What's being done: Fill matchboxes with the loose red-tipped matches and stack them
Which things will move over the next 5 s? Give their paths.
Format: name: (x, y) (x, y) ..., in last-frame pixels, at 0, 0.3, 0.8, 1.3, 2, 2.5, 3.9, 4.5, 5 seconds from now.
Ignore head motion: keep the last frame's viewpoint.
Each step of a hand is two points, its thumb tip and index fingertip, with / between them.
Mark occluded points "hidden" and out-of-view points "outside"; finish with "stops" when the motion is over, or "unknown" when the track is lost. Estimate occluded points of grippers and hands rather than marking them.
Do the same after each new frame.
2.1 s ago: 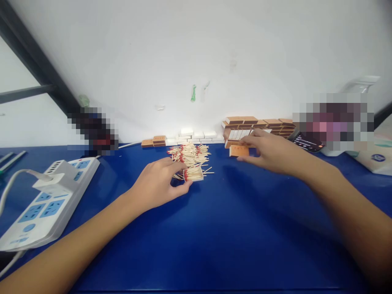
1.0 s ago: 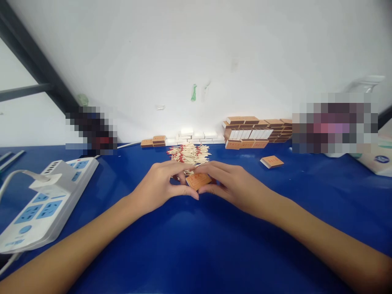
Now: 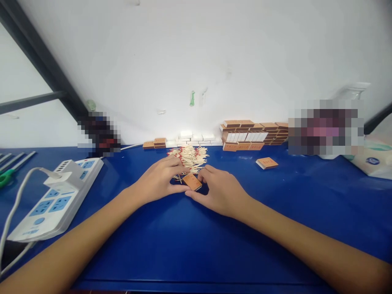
orange matchbox sleeve: (192, 181) (187, 179) (144, 142) (146, 141) stops
white matchbox tray: (186, 133) (186, 133) (186, 133) (186, 133) (187, 131) (187, 131) (193, 185) stops
red-tipped match: hidden hidden hidden hidden hidden hidden (202, 172) (196, 191) (196, 191)
left hand: (189, 187)/(190, 173) (190, 189)/(194, 171) (147, 148)/(139, 147) (149, 146)/(145, 138) (182, 134)/(182, 135) (182, 135)/(182, 136) (191, 195)/(194, 174) stops
right hand: (189, 192)/(202, 185) (194, 186)/(194, 176) (201, 178)/(198, 174) (205, 173)/(207, 177) (205, 185)/(214, 183) (209, 180)/(214, 183) (210, 171)/(212, 175) (202, 184)/(205, 187) (205, 173)/(209, 172)

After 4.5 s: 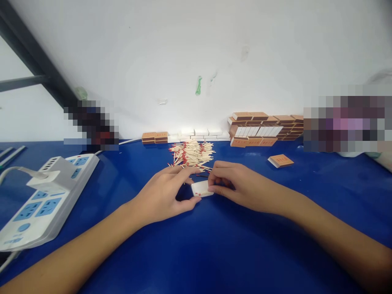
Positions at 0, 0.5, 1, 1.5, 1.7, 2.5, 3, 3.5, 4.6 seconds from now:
white matchbox tray: (202, 189) (202, 190) (203, 190) (204, 190) (205, 190) (204, 191) (208, 195) (206, 189) (206, 188)
red-tipped match: hidden (208, 170) (206, 185) hidden hidden hidden hidden hidden hidden
small bunch of red-tipped matches: hidden hidden hidden hidden hidden hidden hidden (201, 172) (203, 187)
left hand: (197, 198)/(202, 172) (195, 197)/(201, 173) (197, 197)/(200, 178) (198, 199)/(199, 179) (198, 198)/(200, 178) (199, 199)/(195, 181) (201, 202)/(199, 186) (199, 197)/(194, 181) (199, 197)/(198, 177)
right hand: (210, 185)/(213, 189) (213, 172)/(217, 170) (209, 180)/(212, 183) (207, 171)/(210, 173) (210, 169)/(212, 173) (212, 167)/(214, 170) (202, 174)/(201, 173) (209, 170)/(212, 174) (210, 187)/(212, 182)

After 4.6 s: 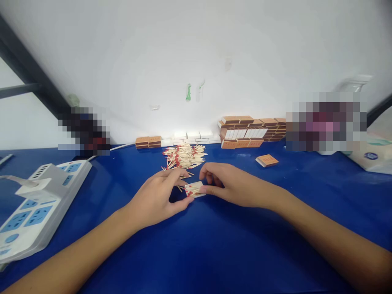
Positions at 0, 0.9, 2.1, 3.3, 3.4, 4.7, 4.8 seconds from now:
left hand: (191, 199)/(190, 179) (193, 197)/(194, 194) (191, 202)/(192, 184) stops
right hand: (201, 189)/(203, 184) (204, 187)/(207, 190) (193, 194)/(196, 198) (199, 191)/(200, 194) (202, 186)/(202, 190) (201, 191)/(207, 194) (201, 191)/(204, 191)

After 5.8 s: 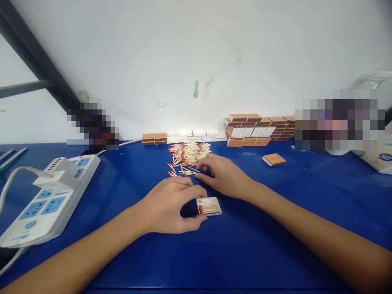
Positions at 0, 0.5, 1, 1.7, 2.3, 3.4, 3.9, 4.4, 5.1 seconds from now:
white matchbox tray: (209, 207) (205, 193) (199, 186) (201, 188) (202, 189) (203, 188) (203, 190) (204, 190) (190, 175)
small bunch of red-tipped matches: (191, 171) (199, 174) (207, 175) (208, 173) (210, 174) (207, 172) (209, 172) (204, 173) hidden
left hand: (203, 216)/(206, 200) (200, 202)/(201, 187) (196, 194)/(196, 178) (197, 196)/(199, 175) (197, 197)/(201, 173) (198, 197)/(203, 172) (199, 198)/(203, 175) (199, 199)/(204, 176) (185, 181)/(189, 155)
right hand: (197, 175)/(199, 172) (206, 173)/(208, 175) (214, 175)/(218, 179) (216, 171)/(219, 175) (219, 172)/(222, 172) (213, 176)/(215, 178) (217, 171)/(216, 175) (209, 173)/(212, 174) (202, 177)/(201, 173)

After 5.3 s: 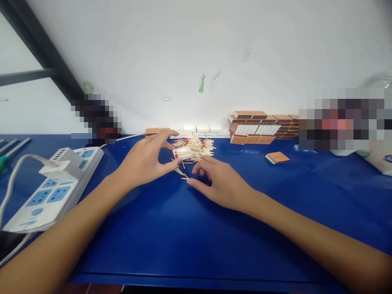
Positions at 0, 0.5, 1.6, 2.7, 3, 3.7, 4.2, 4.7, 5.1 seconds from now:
white matchbox tray: (183, 153) (194, 170) (188, 166) (204, 185) (205, 186) (205, 188) (205, 185) (207, 185) (206, 182)
small bunch of red-tipped matches: (185, 177) (204, 160) (205, 172) (205, 183) (205, 185) (203, 187) hidden hidden hidden
left hand: (178, 159)/(181, 135) (188, 177)/(193, 152) (185, 172)/(187, 148) (199, 191)/(205, 166) (199, 192)/(206, 167) (201, 194)/(208, 171) (199, 191)/(207, 168) stops
right hand: (192, 179)/(196, 174) (208, 161)/(211, 165) (211, 174)/(217, 176) (209, 180)/(209, 184) (208, 179)/(206, 183) (206, 183)/(206, 187) (258, 129)/(255, 128) (334, 102)/(328, 100) (218, 175)/(206, 171)

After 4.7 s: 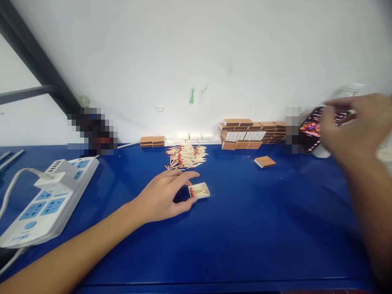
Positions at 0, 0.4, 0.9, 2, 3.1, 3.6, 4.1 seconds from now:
small bunch of red-tipped matches: hidden hidden (199, 155) (206, 170) (196, 187) (196, 189) hidden
left hand: (194, 198)/(200, 177) (193, 196)/(199, 175) (192, 198)/(198, 178) (189, 193)/(191, 176) (192, 196)/(194, 178) stops
right hand: (306, 114)/(303, 112) (209, 182)/(198, 178) (204, 154)/(204, 154) (212, 168)/(215, 173) (202, 186)/(201, 188) (200, 185)/(199, 189) (209, 169)/(208, 172)

